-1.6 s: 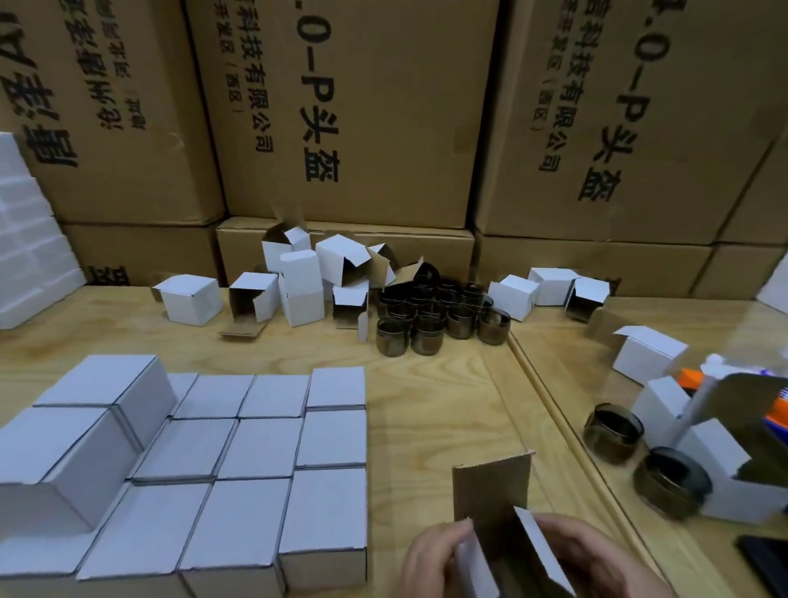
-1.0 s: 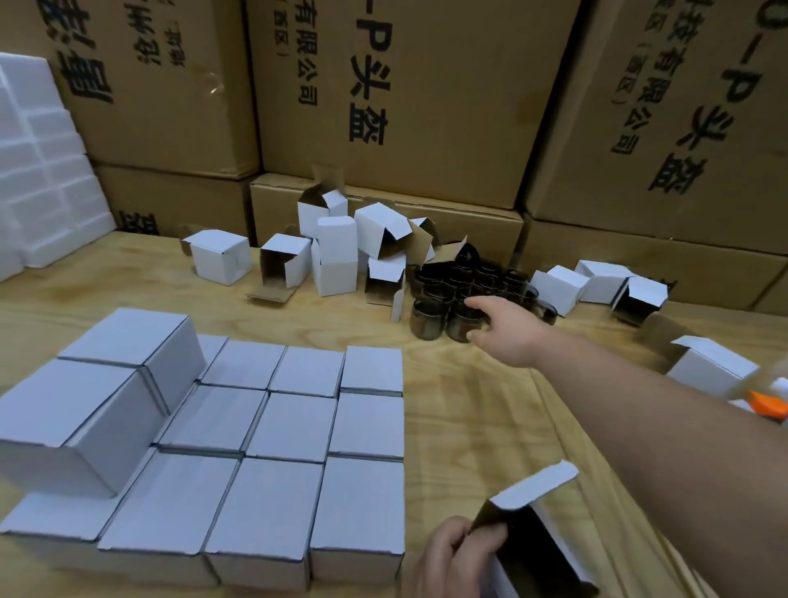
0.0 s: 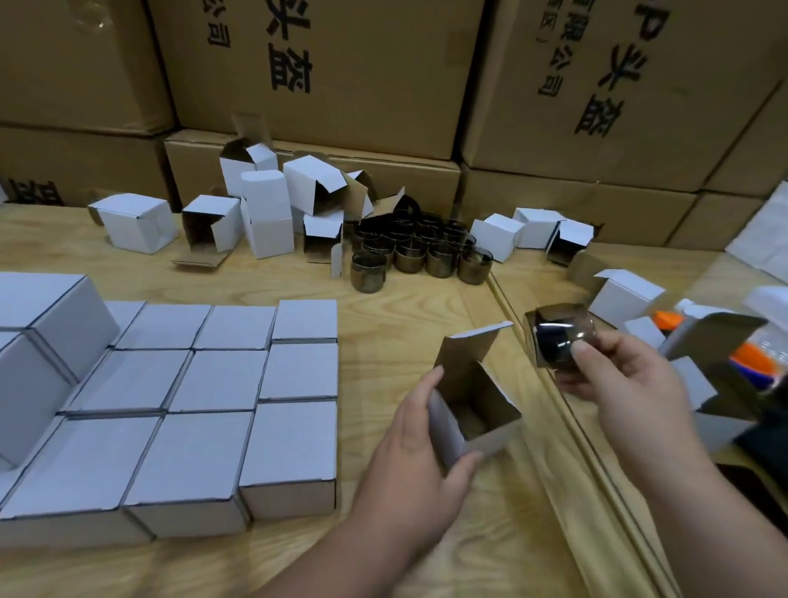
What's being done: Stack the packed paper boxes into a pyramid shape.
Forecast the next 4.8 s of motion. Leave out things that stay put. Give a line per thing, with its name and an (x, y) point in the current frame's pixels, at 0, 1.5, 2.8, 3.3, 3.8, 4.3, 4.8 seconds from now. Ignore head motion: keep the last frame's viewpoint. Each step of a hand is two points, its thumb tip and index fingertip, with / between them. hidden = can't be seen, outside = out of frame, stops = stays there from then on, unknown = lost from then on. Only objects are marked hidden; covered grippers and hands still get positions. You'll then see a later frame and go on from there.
white paper box: (473, 407) (471, 431) (468, 426) (477, 421) (233, 321) (125, 327) (112, 328)
white paper box: (49, 317) (49, 317) (49, 317) (49, 317) (49, 317) (49, 317) (42, 300)
smoky brown glass jar: (560, 337) (476, 414) hidden hidden hidden hidden hidden
left hand: (485, 457)/(440, 366) (481, 466)/(450, 370) (453, 431)/(453, 393) (463, 543)/(452, 450) outside outside outside/(31, 304)
right hand: (576, 345)/(565, 342) (487, 424)/(467, 407) (482, 429)/(488, 405) (477, 455)/(497, 410) (240, 356)/(278, 280) (129, 346)/(142, 286) (121, 345)/(124, 285)

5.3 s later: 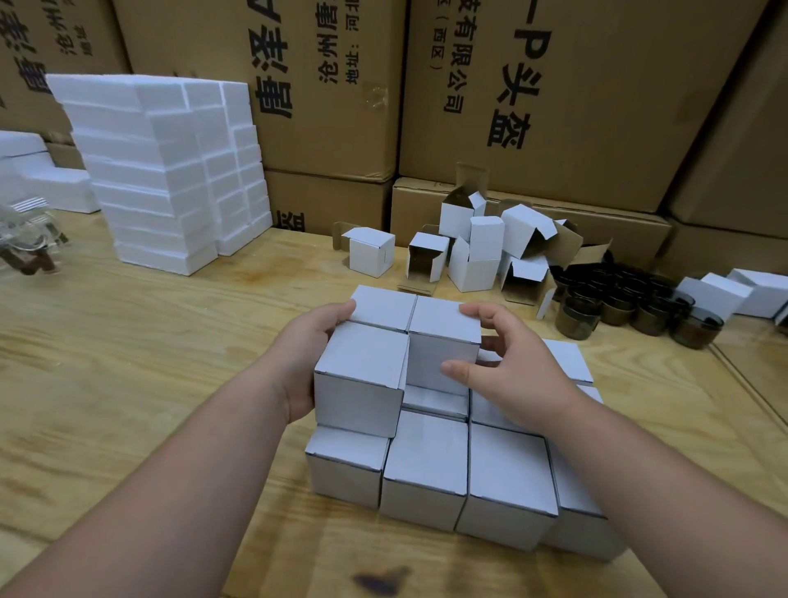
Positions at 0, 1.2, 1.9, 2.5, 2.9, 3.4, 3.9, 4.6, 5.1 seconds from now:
white paper box: (443, 344) (451, 331) (451, 331) (451, 340) (455, 341) (470, 341) (467, 340) (471, 330) (461, 331)
white paper box: (361, 376) (364, 376) (376, 374) (380, 376) (383, 377) (399, 378) (402, 378) stops
white paper box: (382, 309) (383, 309) (383, 309) (389, 307) (390, 309) (405, 309) stops
left hand: (355, 311)/(376, 330) (347, 338)/(352, 306) (349, 329)/(350, 303) (369, 332)/(362, 294) (358, 326)/(356, 297) (373, 330)/(383, 307) (379, 322)/(397, 311) (381, 348)/(400, 305) (372, 336)/(393, 303)
right hand: (440, 365)/(459, 308) (380, 401)/(378, 345) (401, 397)/(389, 362) (451, 364)/(468, 298) (456, 363)/(472, 298) (475, 367)/(486, 301) (470, 366)/(480, 301) (452, 372)/(468, 285) (441, 361)/(444, 318)

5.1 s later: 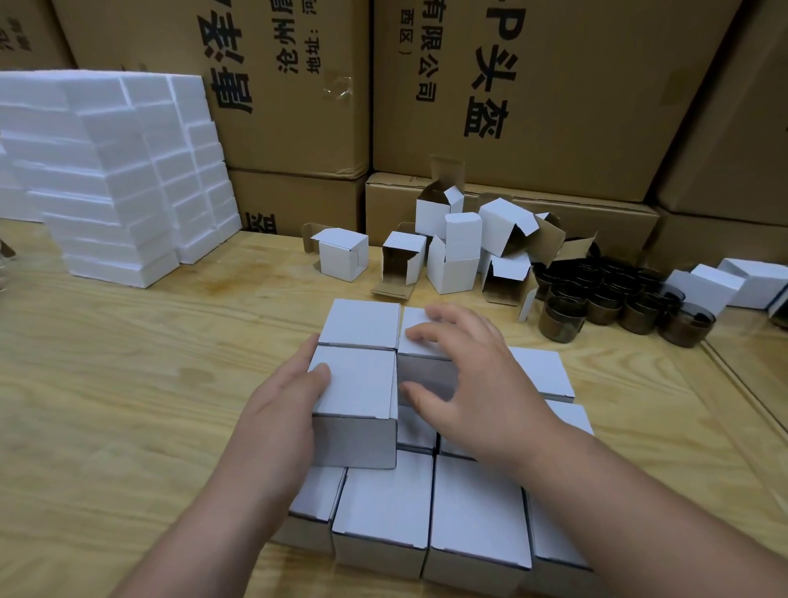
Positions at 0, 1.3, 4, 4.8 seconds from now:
white paper box: (425, 349) (439, 359) stops
white paper box: (355, 404) (377, 414) stops
white paper box: (361, 325) (337, 318) stops
white paper box: (507, 279) (507, 279) (646, 479) (613, 390)
smoky brown glass jar: (561, 319) (555, 316) (717, 368) (744, 375)
left hand: (320, 362)/(340, 325) (455, 335)/(447, 297) (769, 544)/(714, 461) (704, 432)/(657, 380)
right hand: (402, 385)/(406, 335) (544, 298)/(541, 301) (696, 361)/(693, 364) (699, 389)/(719, 365)

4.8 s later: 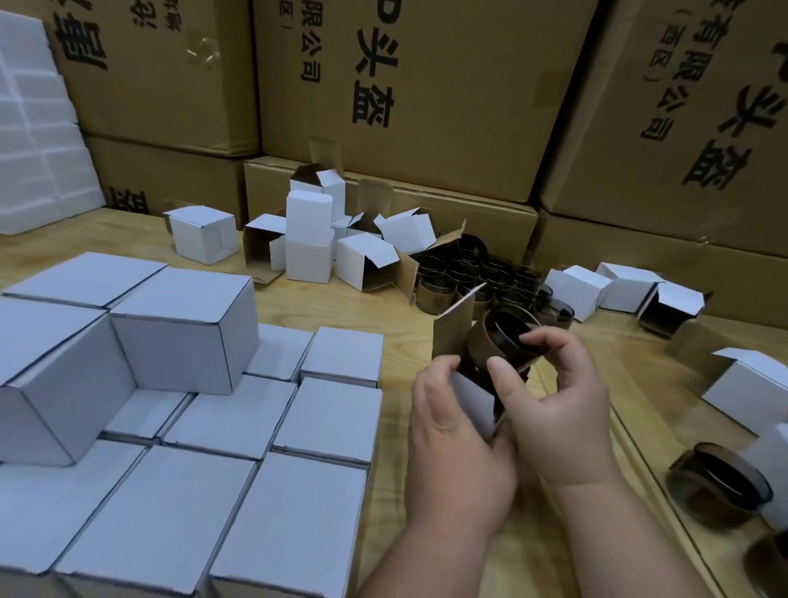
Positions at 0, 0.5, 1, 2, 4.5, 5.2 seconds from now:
white paper box: (49, 380) (49, 380) (49, 380) (49, 380) (49, 380) (73, 371)
white paper box: (480, 388) (485, 385) (495, 384) (501, 396) (167, 403) (182, 386)
smoky brown glass jar: (505, 339) (483, 370) (506, 385) hidden hidden hidden
left hand: (516, 421)/(460, 360) (511, 410)/(462, 348) (515, 407)/(500, 366) (490, 389)/(495, 394) outside (30, 257)/(91, 287)
right hand: (497, 368)/(520, 342) (485, 384)/(490, 412) (542, 360)/(524, 333) (535, 353)/(513, 369) (82, 475)/(142, 354) (65, 458)/(219, 304)

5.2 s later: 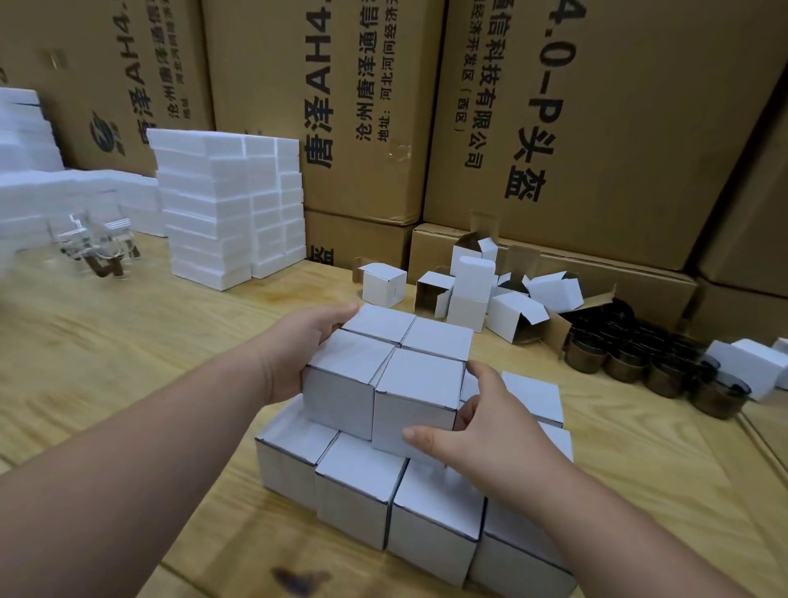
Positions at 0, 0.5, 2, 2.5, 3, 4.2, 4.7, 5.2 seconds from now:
white paper box: (345, 381) (332, 369) stops
white paper box: (417, 402) (402, 395) stops
white paper box: (383, 285) (383, 285) hidden hidden hidden (742, 517) (688, 503) (699, 521)
smoky brown glass jar: (625, 364) (625, 364) (625, 364) hidden hidden (750, 477) (769, 486) (748, 496)
left hand: (361, 309)/(379, 328) (307, 263)/(323, 269) unknown
right hand: (403, 433)/(459, 348) (605, 352)/(590, 372) unknown

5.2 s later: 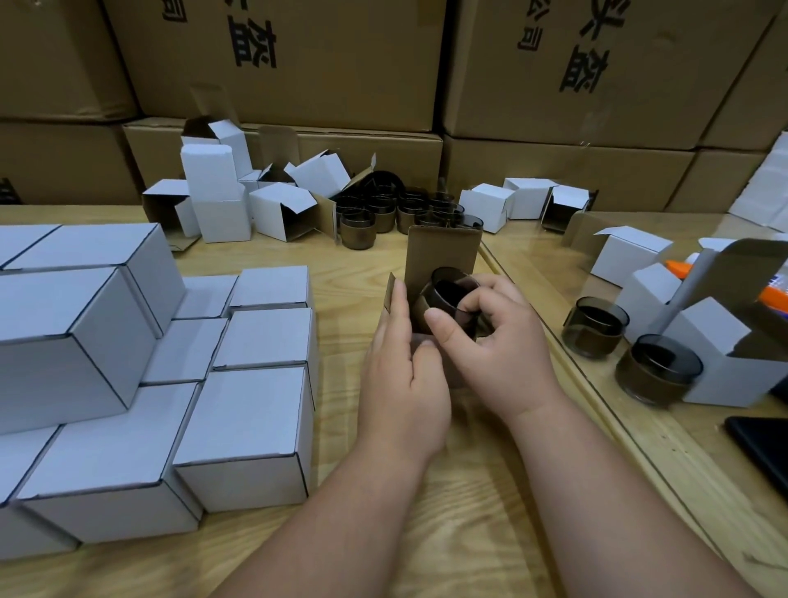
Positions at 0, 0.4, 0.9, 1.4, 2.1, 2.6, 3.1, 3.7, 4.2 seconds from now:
white paper box: (437, 343) (432, 336) (440, 331) (431, 331) (422, 323) (425, 325) (420, 325) (443, 313) hidden
smoky brown glass jar: (448, 305) (442, 315) (436, 320) (425, 324) hidden hidden hidden hidden hidden
left hand: (424, 338)/(396, 272) (427, 338)/(416, 276) (437, 343)/(420, 272) (456, 334)/(414, 289) (436, 331)/(387, 280) (416, 331)/(402, 285) (407, 328)/(390, 287) (405, 327)/(374, 288) unknown
right hand: (434, 313)/(455, 324) (426, 314)/(440, 338) (532, 285)/(526, 260) (461, 327)/(459, 276) (439, 308)/(443, 298) (434, 320)/(447, 316) (425, 339)/(443, 336) (447, 319)/(473, 285) unknown

